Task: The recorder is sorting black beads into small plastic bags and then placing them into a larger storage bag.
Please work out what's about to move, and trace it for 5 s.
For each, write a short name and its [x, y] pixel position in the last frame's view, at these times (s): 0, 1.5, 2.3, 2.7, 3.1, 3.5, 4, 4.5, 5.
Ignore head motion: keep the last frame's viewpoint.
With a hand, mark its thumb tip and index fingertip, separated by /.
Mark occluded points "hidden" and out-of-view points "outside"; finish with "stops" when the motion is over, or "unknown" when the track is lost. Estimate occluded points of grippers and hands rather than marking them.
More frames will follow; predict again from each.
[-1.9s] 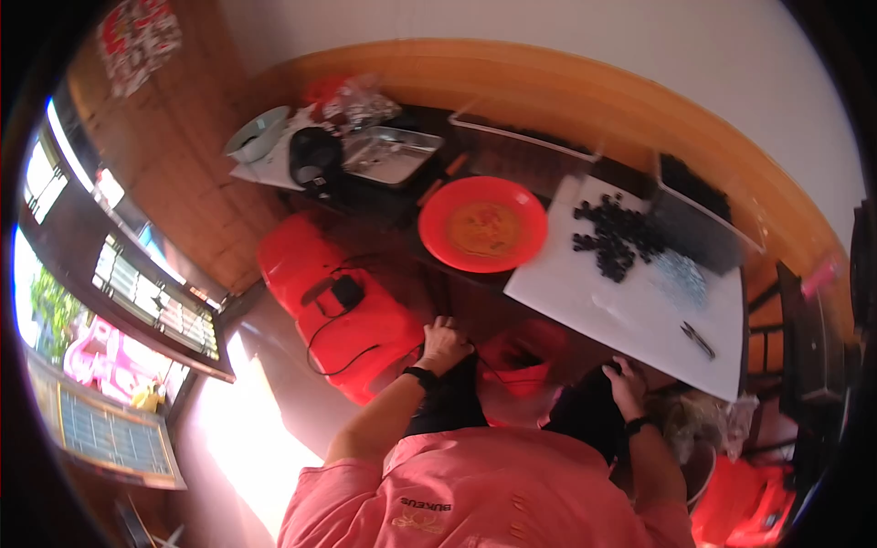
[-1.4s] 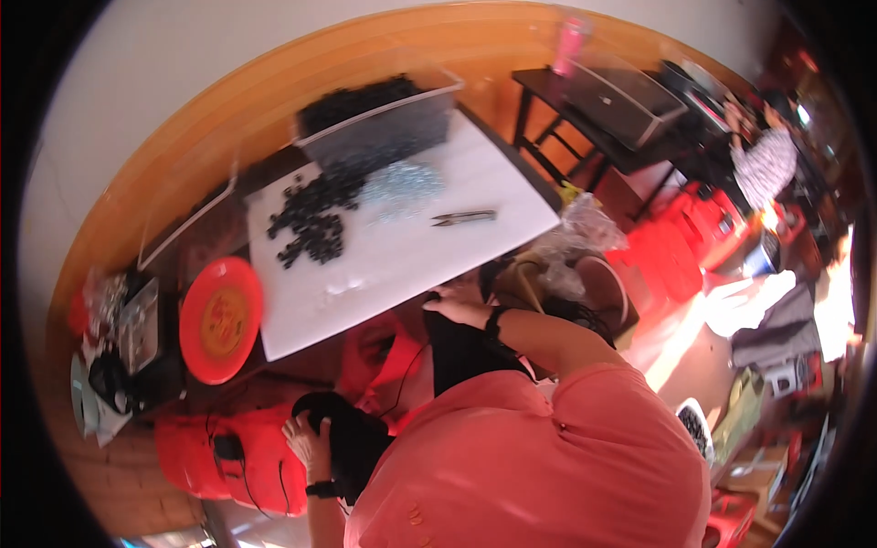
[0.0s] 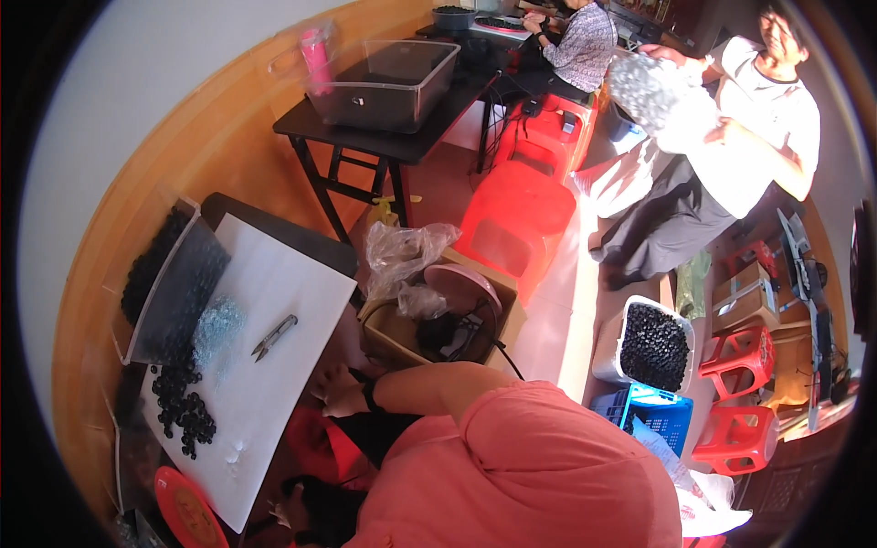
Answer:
small clear plastic bag: [422, 301] [422, 301] [422, 301] [422, 301] [422, 301] [422, 301] [424, 292] [433, 307] [406, 418]
left hand: [301, 487]/[273, 490] [309, 495]/[287, 494] [309, 497]/[287, 495] [307, 498]/[286, 496] [307, 499]/[286, 498] [306, 498]/[287, 496] [307, 499]/[287, 495] [310, 496]/[287, 490] [400, 431]/[379, 384]
right hand: [327, 416]/[314, 393] [344, 418]/[325, 381] [346, 417]/[327, 380] unknown

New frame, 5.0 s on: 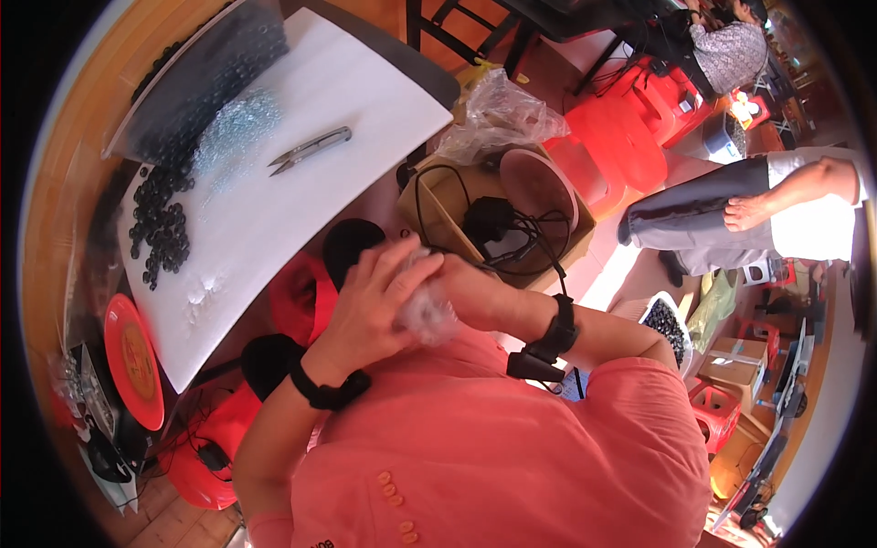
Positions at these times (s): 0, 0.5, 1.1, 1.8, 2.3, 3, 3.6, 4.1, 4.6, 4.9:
small clear plastic bag: [428, 308] [378, 291] [433, 285] hidden hidden hidden hidden hidden hidden hidden
large crumpled clear plastic bag: [500, 116] [487, 114] [432, 185] [355, 287] [350, 286] [470, 186] [468, 187] [520, 177] [508, 180] [496, 196]
black power adapter with cable: [488, 219] [488, 219] [494, 198] [505, 165] [490, 199] [502, 238] [518, 235] [511, 233] [514, 230] [495, 233]
left hand: [415, 322]/[420, 256] [377, 286]/[382, 279] [455, 231]/[440, 172] [369, 302]/[363, 271] [353, 304]/[348, 277] [455, 203]/[457, 168] [412, 188]/[415, 159] [483, 173]/[486, 142] [488, 216]/[479, 189] [487, 210]/[482, 183]
right hand: [415, 272]/[403, 272] [519, 132]/[522, 104] [478, 222]/[451, 199] [540, 190]/[533, 153] [513, 227]/[514, 195] [494, 271]/[498, 249] [484, 270]/[484, 252] [478, 280]/[486, 258] [482, 278]/[486, 260] [478, 295]/[488, 265]

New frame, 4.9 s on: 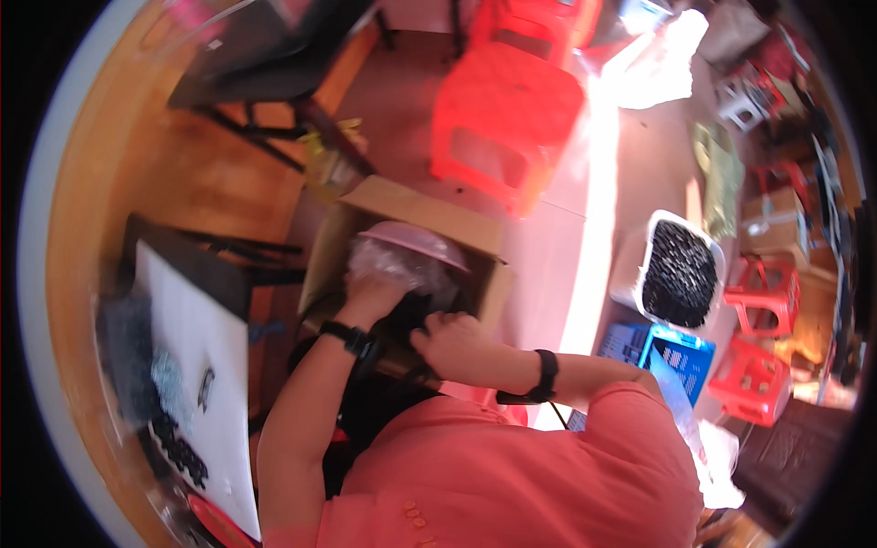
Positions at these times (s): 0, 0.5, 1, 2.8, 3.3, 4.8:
large crumpled clear plastic bag: [397, 266] [392, 253] [368, 269] [375, 267] stops
left hand: [407, 273]/[389, 247] [397, 289]/[381, 261] [329, 328]/[313, 308] outside/[318, 502] outside/[276, 542] [273, 527]/[261, 525]
right hand: [429, 375]/[424, 342] [419, 330]/[407, 304] [385, 320]/[354, 284] outside [297, 544]/outside [328, 412]/[325, 405]

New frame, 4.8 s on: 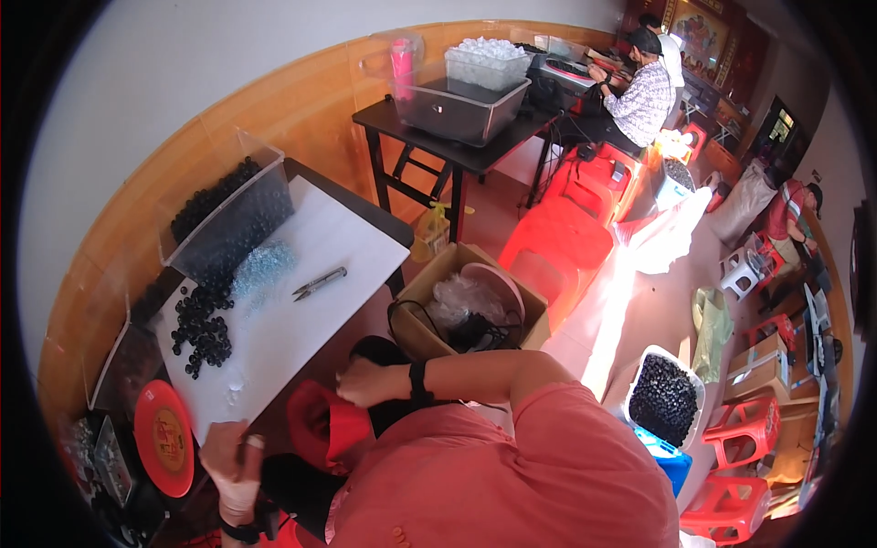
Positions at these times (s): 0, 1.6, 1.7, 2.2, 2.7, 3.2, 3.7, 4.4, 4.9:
metal thread snips: [321, 282] [321, 282] [321, 282] [320, 284] [328, 282] [304, 401] [337, 408] hidden hidden
red fabric tote bag: [326, 422] [326, 422] [326, 422] [326, 422] [326, 422] [326, 422] [326, 422] [321, 437] [308, 450]
left hand: [256, 442]/[247, 430] [242, 391]/[236, 401] [243, 391]/[237, 401] [246, 394]/[238, 400] [244, 393]/[236, 400] [242, 397]/[234, 399] [278, 472]/[279, 476] [286, 483]/[296, 481] [291, 485]/[299, 484]
right hand: [353, 398]/[352, 393] [393, 413]/[381, 394] [387, 426]/[378, 413] [330, 281]/[322, 273] [339, 286]/[329, 277] [310, 393]/[310, 387] [343, 417]/[344, 403] [351, 413]/[343, 413] [325, 420]/[328, 421]

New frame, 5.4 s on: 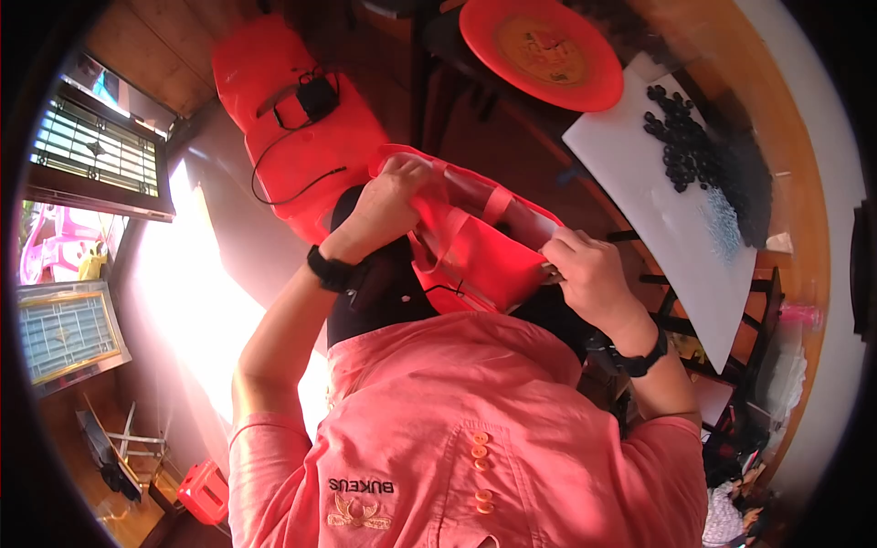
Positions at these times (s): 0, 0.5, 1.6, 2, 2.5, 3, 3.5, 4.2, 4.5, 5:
red fabric tote bag: [473, 236] [536, 339] [514, 330] [517, 329] [508, 334] [510, 326] [521, 330] [496, 320] [502, 329] [499, 319]
left hand: [405, 204]/[434, 171] [390, 385]/[401, 380] [404, 415]/[415, 399] [409, 404]/[422, 393] [402, 393]/[419, 381] [406, 385]/[419, 379] [407, 374]/[424, 365] [389, 370]/[399, 363] [386, 377]/[397, 367] [376, 378]/[395, 359]
right hand: [559, 262]/[557, 260] [620, 408]/[622, 384] [514, 328]/[503, 300] [519, 333]/[508, 321] [456, 327]/[433, 321] [459, 319]/[440, 306] [503, 306]/[492, 303] [459, 325]/[450, 310] [462, 290]/[447, 277] [445, 302]/[435, 285]

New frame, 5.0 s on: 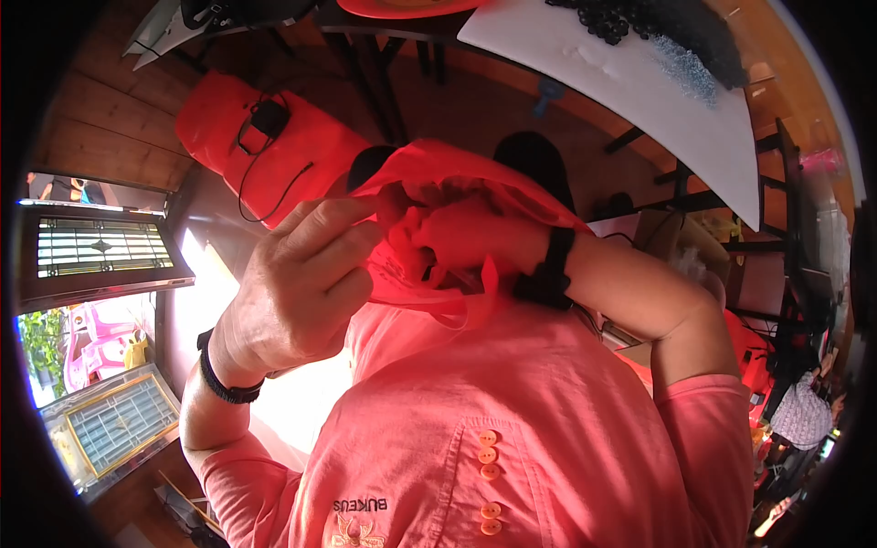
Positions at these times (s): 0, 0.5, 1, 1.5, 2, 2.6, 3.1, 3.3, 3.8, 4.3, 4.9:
red fabric tote bag: [459, 222] [454, 214] [447, 211] [458, 215] [478, 191] [463, 216] [457, 210] stops
small white printed packet: hidden hidden hidden hidden hidden [473, 211] [470, 212] [477, 214] [459, 223] [457, 228] [440, 234]
left hand: [340, 308]/[343, 277] [352, 315]/[351, 292] [346, 305]/[345, 287] [360, 315]/[362, 296] [476, 301]/[510, 278] [458, 221]/[449, 190] [447, 214]/[436, 194] [456, 232]/[452, 184] [424, 204]/[428, 190] [435, 204]/[434, 200] [444, 198]/[451, 195]
right hand: [417, 234]/[403, 222] [387, 206]/[380, 194] [397, 184]/[394, 169] [423, 205]/[423, 184] [481, 203]/[493, 178] [492, 183]/[473, 180] [501, 180]/[485, 187] [492, 180]/[480, 185] [480, 203]/[475, 189] [480, 211]/[480, 193] [458, 233]/[442, 211]

